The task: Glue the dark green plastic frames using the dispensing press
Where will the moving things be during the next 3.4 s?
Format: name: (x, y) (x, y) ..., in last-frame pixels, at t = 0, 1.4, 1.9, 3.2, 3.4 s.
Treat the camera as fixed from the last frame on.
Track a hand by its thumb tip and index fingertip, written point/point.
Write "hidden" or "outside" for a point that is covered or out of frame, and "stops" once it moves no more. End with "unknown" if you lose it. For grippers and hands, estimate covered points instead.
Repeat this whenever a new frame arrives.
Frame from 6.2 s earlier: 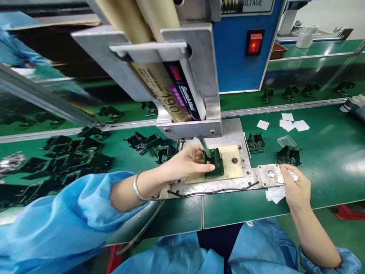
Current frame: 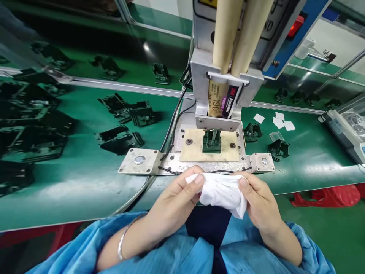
white wiping cloth: (221, 192) (287, 166) (283, 163) (276, 185) (281, 183)
right hand: (241, 178)/(227, 178) (283, 161)/(282, 164) (281, 160)/(276, 163) (269, 184)/(261, 180) (275, 183)/(268, 181)

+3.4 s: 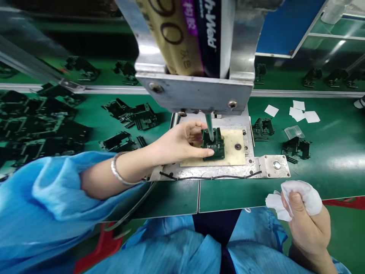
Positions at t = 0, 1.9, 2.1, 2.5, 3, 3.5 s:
white wiping cloth: (298, 196) hidden hidden (297, 170) (298, 173) (296, 167)
dark green plastic frame: hidden hidden hidden hidden (199, 162) (215, 142)

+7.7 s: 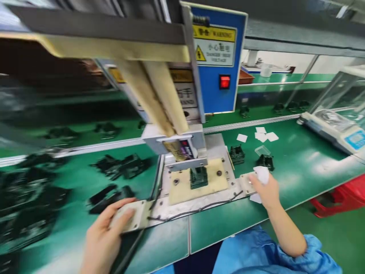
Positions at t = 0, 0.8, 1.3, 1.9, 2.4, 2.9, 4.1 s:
white wiping cloth: (261, 177) (270, 176) (267, 176) (263, 177) (264, 177) (265, 177) (267, 175)
left hand: (133, 204)/(133, 203) (134, 209)/(140, 204) (135, 212)/(142, 207) (133, 208)/(132, 203) (133, 209)/(131, 205) (133, 210)/(134, 207) (132, 208)/(136, 205)
right hand: (251, 175)/(253, 171) (257, 177)/(263, 173) unknown

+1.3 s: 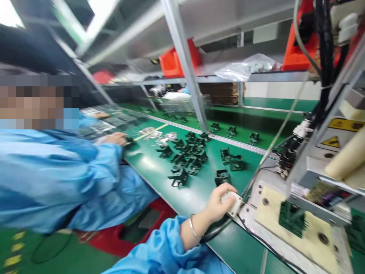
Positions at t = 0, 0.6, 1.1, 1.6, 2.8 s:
left hand: (235, 196)/(236, 195) (231, 191)/(230, 185) (232, 192)/(230, 187) stops

